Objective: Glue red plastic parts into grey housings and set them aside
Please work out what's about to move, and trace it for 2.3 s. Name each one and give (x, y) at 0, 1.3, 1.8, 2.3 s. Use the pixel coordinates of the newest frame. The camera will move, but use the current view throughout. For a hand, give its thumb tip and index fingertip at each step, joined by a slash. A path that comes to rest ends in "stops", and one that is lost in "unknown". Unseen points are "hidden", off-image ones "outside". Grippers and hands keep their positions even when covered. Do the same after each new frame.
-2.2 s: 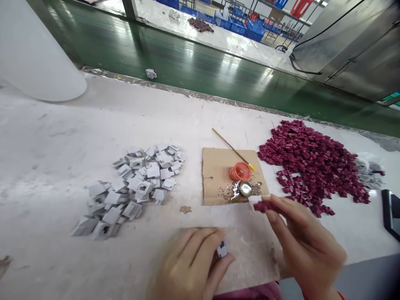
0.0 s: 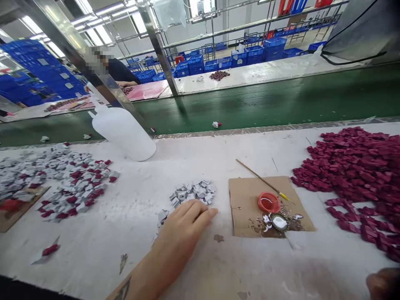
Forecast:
red plastic part: hidden (281, 224) (285, 229) (268, 288)

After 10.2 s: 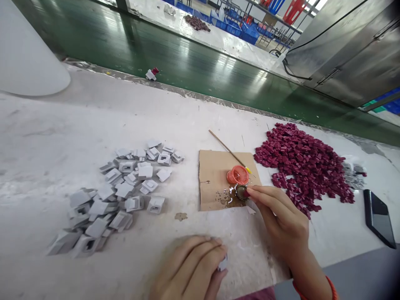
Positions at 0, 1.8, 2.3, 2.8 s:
grey plastic housing: hidden (221, 84) (217, 73) (217, 73)
red plastic part: (246, 193) (225, 76) (219, 76) (219, 76)
right hand: (256, 198)/(246, 193) (294, 198)/(287, 189) unknown

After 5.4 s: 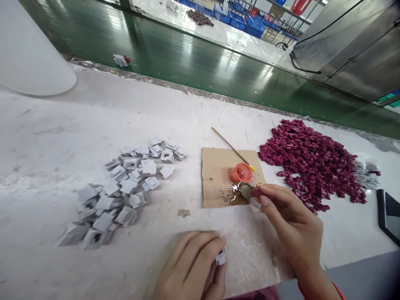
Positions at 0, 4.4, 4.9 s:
grey plastic housing: (221, 256) (186, 68) (186, 68)
red plastic part: (257, 193) (180, 65) (180, 65)
red plastic part: hidden (260, 192) (251, 192)
right hand: (263, 199)/(260, 190) (268, 200)/(264, 193) (259, 196)/(250, 193)

